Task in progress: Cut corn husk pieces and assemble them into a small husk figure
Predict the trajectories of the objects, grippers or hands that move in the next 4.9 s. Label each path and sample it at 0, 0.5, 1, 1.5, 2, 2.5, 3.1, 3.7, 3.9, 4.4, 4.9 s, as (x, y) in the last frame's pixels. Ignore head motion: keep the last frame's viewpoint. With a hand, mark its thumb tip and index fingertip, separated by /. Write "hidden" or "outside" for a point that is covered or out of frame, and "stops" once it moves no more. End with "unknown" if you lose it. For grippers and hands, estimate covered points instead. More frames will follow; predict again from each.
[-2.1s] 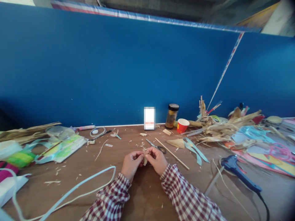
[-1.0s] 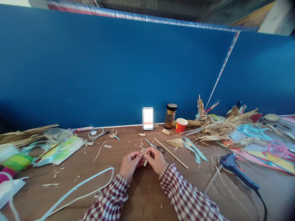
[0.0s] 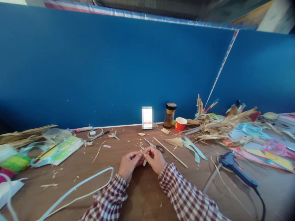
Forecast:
small bunch of corn husk pieces: (143, 157) (144, 157) (144, 158) (144, 158) (143, 157) (139, 153) (140, 154) (145, 153) stops

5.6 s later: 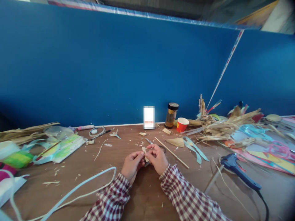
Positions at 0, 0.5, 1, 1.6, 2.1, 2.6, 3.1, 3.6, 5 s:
small bunch of corn husk pieces: (145, 154) (145, 155) (138, 153) (139, 153) (146, 160) stops
left hand: (145, 152)/(145, 154) (145, 153)/(144, 153) (139, 149)/(140, 150) (141, 150)/(141, 152) (147, 155)/(147, 157) stops
right hand: (145, 153)/(148, 148) (146, 154)/(147, 148) (156, 147)/(155, 147) (152, 155)/(151, 155) (149, 153)/(148, 152) (148, 152)/(148, 153) (147, 152)/(147, 151) (147, 152)/(147, 152) (148, 152)/(148, 155)

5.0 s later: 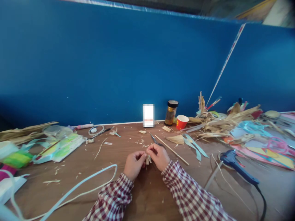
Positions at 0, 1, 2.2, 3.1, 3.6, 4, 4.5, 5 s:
small bunch of corn husk pieces: (147, 157) (146, 157) (146, 152) (141, 150) (140, 148) (145, 155) stops
left hand: (147, 153)/(149, 155) (147, 153)/(149, 156) (148, 152)/(148, 151) (143, 150)/(142, 150) (142, 149)/(140, 149) (145, 151)/(144, 152) (146, 153)/(146, 154) (147, 153)/(147, 154)
right hand: (148, 150)/(148, 152) (148, 150)/(148, 152) (147, 151)/(147, 151) (151, 149)/(149, 145) (151, 150)/(150, 151) (148, 151)/(148, 150) (147, 151)/(150, 148) (147, 151)/(148, 146)

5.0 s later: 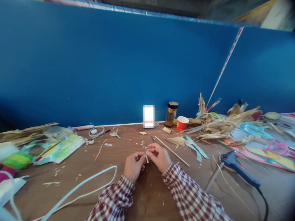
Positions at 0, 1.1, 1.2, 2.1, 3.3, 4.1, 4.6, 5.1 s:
right hand: (148, 152)/(148, 147) (149, 153)/(150, 155) stops

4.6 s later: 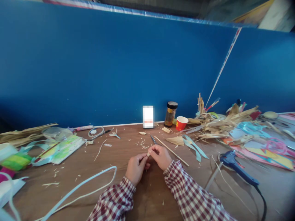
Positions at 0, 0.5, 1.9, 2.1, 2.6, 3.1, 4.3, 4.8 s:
black-handled scissors: (154, 142) (154, 142) (154, 142) (154, 142) (154, 142) (154, 142) (158, 144) (153, 148)
small bunch of corn husk pieces: (148, 156) (148, 157) (146, 156) (146, 156) (145, 156) (144, 153) (139, 150) (140, 149)
left hand: (150, 157)/(151, 155) (150, 156)/(151, 156) (148, 155)/(147, 157) (149, 156)/(148, 156) (148, 155)/(148, 157) (146, 152)/(146, 154) (141, 150)/(141, 151) (142, 151)/(142, 152)
right hand: (149, 150)/(149, 153) (149, 150)/(149, 153) (147, 152)/(147, 154) (147, 152)/(148, 154) (146, 153)/(147, 155) (160, 141)/(158, 142) (161, 144)/(159, 142) (162, 144)/(160, 143)

